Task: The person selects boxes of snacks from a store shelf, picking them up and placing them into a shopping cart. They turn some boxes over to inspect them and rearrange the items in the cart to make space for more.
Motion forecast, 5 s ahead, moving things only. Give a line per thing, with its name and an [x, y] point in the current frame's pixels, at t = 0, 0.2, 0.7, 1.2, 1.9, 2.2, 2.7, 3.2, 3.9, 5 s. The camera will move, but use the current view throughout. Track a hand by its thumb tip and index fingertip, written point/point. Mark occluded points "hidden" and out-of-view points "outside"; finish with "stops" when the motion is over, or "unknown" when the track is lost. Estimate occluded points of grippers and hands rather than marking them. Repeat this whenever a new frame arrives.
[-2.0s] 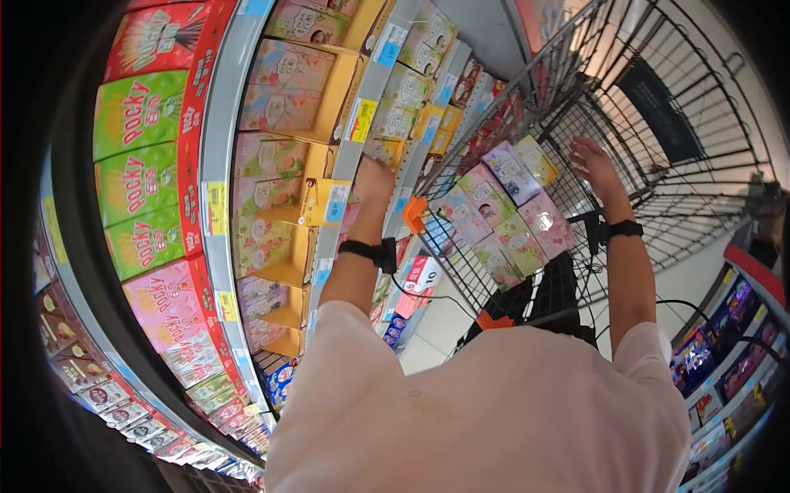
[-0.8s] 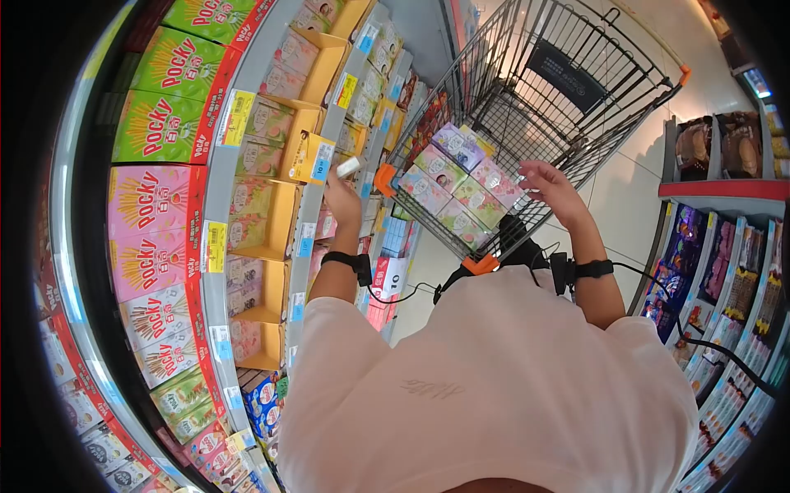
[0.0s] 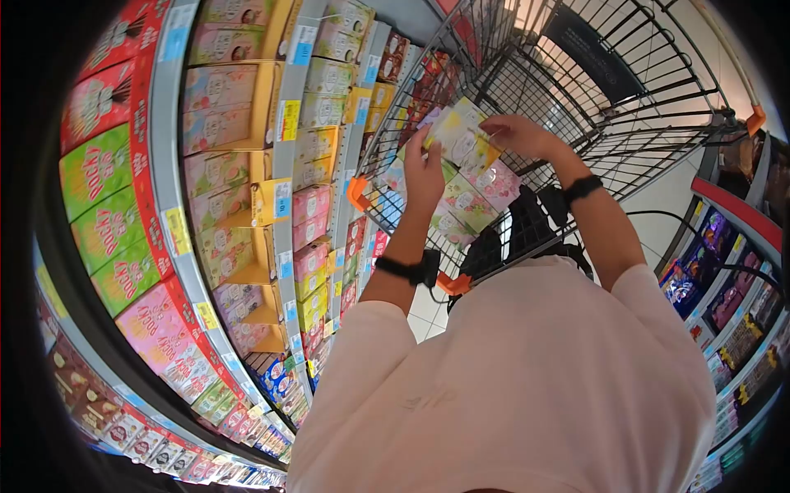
yellow snack box: [463, 136] [482, 128] [473, 119] [470, 118] [472, 119] [472, 119] [472, 119] [472, 119] hidden hidden
yellow snack box: hidden hidden hidden hidden hidden [312, 149] [362, 217] [483, 164] [481, 114] [463, 113]
left hand: [437, 144]/[429, 125] [450, 132]/[447, 123] [423, 162]/[424, 153] [333, 179]/[333, 167] [310, 162]/[294, 157] [314, 156]/[305, 149] [347, 233]/[335, 216] [452, 172]/[450, 158] [457, 158]/[458, 154] [314, 173]/[295, 162]
right hand: [491, 143]/[479, 128] [504, 127]/[497, 121] [491, 123]/[489, 120] [488, 118]/[493, 111] [493, 91]/[489, 88] [485, 157]/[476, 155] [435, 195]/[428, 174] [499, 155]/[489, 146] [494, 120]/[495, 115] [487, 104]/[487, 97]

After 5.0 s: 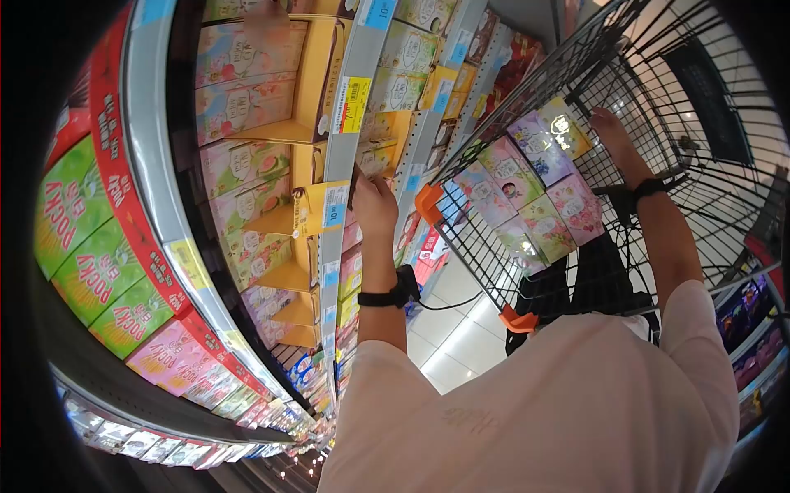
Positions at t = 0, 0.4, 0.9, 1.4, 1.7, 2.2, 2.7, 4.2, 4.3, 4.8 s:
yellow snack box: hidden [373, 165] [398, 189] [513, 219] [576, 205] [584, 135] [563, 126] stops
yellow snack box: hidden hidden hidden hidden hidden hidden hidden [380, 147] [385, 157] [522, 217]
left hand: [379, 173]/[355, 156] [369, 175]/[357, 169] [379, 212]/[361, 196] [467, 232]/[438, 206] [535, 184]/[511, 166] [592, 194]/[592, 182] [453, 198]/[454, 187] [374, 157]/[362, 147] [376, 174]/[365, 160] [479, 228]/[469, 207]
right hand: [588, 121]/[587, 111] [594, 139]/[588, 127] [597, 162]/[585, 139] [553, 197]/[536, 166] [603, 196]/[594, 185] [597, 142]/[594, 142] [578, 135]/[577, 123] [594, 182]/[587, 168] [595, 185]/[586, 173] [588, 180]/[577, 151]

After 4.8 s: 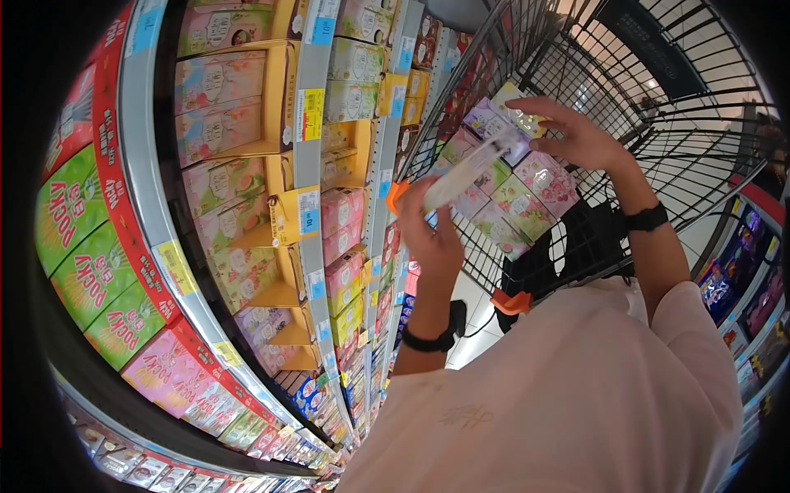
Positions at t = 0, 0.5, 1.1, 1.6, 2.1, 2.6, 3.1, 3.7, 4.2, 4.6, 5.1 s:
yellow snack box: [469, 170] [550, 101] [524, 98] [515, 107] [522, 95] [522, 95] [522, 95] [522, 95] [522, 95] hidden hidden
yellow snack box: hidden hidden hidden hidden hidden [350, 155] [373, 178] [565, 87] [557, 80] [526, 87] [512, 95]
left hand: [440, 200]/[424, 180] [502, 115]/[500, 109] [398, 178]/[407, 169] [359, 198]/[348, 182] [352, 183]/[339, 186] [337, 181]/[322, 170] [368, 225]/[348, 221] [515, 111]/[508, 94] [511, 136]/[513, 128] [427, 149]/[425, 135] [356, 179]/[352, 165]
right hand: [534, 133]/[517, 110] [566, 121]/[558, 112] [543, 119]/[543, 108] [526, 118]/[527, 101] [527, 107]/[536, 88] [538, 120]/[531, 101] [549, 114]/[546, 100] [564, 122]/[551, 115] [567, 108]/[560, 106] [540, 113]/[536, 105] [524, 111]/[528, 98]

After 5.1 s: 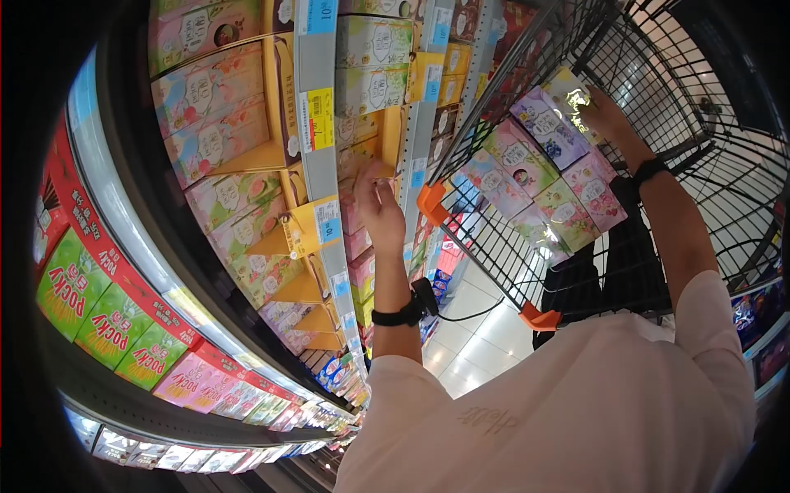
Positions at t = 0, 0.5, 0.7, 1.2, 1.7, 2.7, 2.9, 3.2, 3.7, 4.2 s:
yellow snack box: [575, 105] [597, 111] [597, 111] [597, 111] [597, 111] hidden hidden hidden hidden hidden
yellow snack box: hidden hidden hidden [383, 170] [510, 235] [585, 102] [580, 101] [574, 94] stops
left hand: [381, 181]/[377, 164] [366, 140]/[358, 148] [354, 150]/[345, 150] [377, 206]/[361, 193] [461, 261]/[439, 234] [449, 198]/[450, 175] [392, 221]/[389, 203] [379, 191]/[365, 173] [369, 183]/[364, 182] [349, 178]/[335, 181]
right hand: [581, 106]/[585, 89] [606, 105]/[609, 90] [603, 109]/[607, 93] [608, 102]/[606, 91] [599, 185]/[574, 150] [613, 117]/[609, 102] [592, 111]/[591, 91] [581, 108]/[586, 84] [582, 114]/[592, 94] [585, 113]/[596, 91]

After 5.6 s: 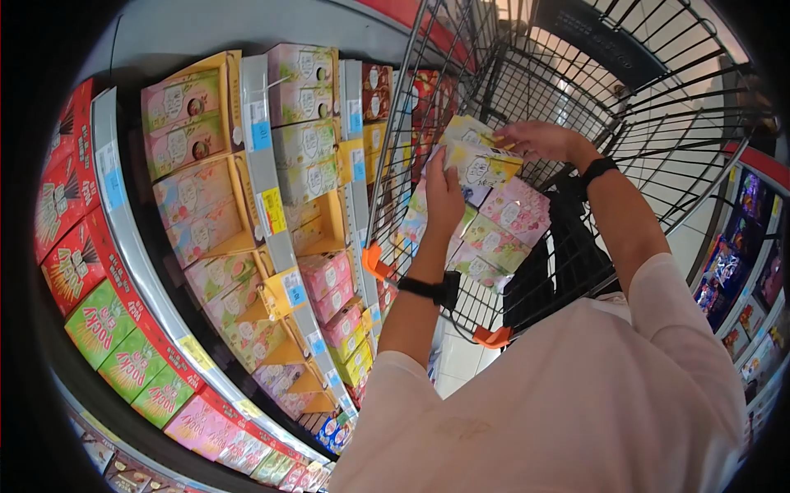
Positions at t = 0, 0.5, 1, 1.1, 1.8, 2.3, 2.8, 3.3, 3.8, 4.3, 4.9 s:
yellow snack box: [480, 166] [479, 143] [467, 147] [467, 146] [474, 140] [476, 143] [470, 142] [459, 145] [469, 150] [470, 154] [482, 149]
left hand: [451, 168]/[444, 149] [444, 170]/[438, 151] [423, 246]/[421, 229] [405, 262]/[406, 246] [393, 296]/[391, 281] [412, 287]/[389, 275] [415, 281]/[389, 273] [416, 280]/[393, 273] [416, 280]/[395, 273] stops
right hand: [509, 122]/[497, 134] [508, 140]/[503, 135] [482, 153]/[484, 132] [485, 147]/[491, 123] [499, 150]/[503, 128] [496, 140]/[499, 130] [489, 172]/[487, 148] [474, 164]/[474, 144] [473, 152]/[476, 127] [469, 152]/[473, 129] [484, 111]/[488, 122]

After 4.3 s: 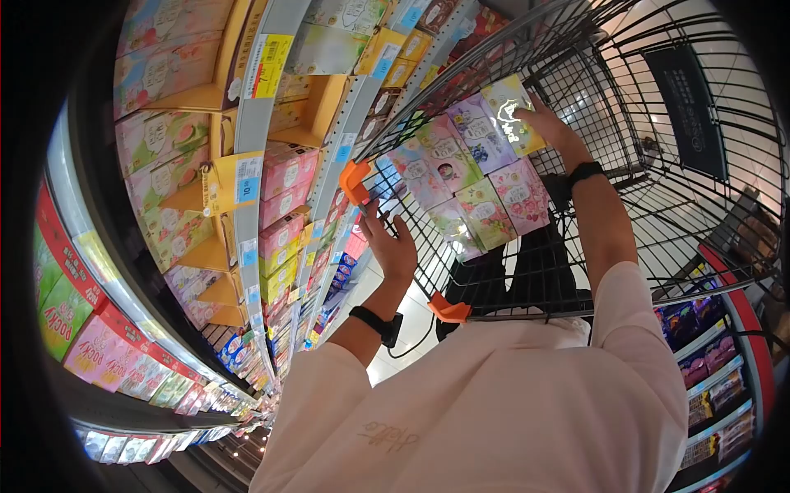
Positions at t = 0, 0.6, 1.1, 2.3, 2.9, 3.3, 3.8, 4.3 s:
green and white snack box: [327, 51] [327, 51] [327, 51] [327, 51] [333, 50] [329, 59] [369, 113] [564, 111]
left hand: [397, 220]/[377, 202] [395, 222]/[375, 206] [395, 220]/[374, 204] [379, 197]/[345, 173] [322, 68]/[301, 58] [311, 86]/[292, 80] [336, 186]/[308, 178] [530, 100]/[524, 85]
right hand: [514, 114]/[523, 95] [544, 86]/[535, 96] [521, 85]/[516, 94] [524, 96]/[525, 89] [515, 104]/[525, 92] [517, 103]/[527, 90] [517, 107]/[532, 93] [524, 126]/[527, 106]

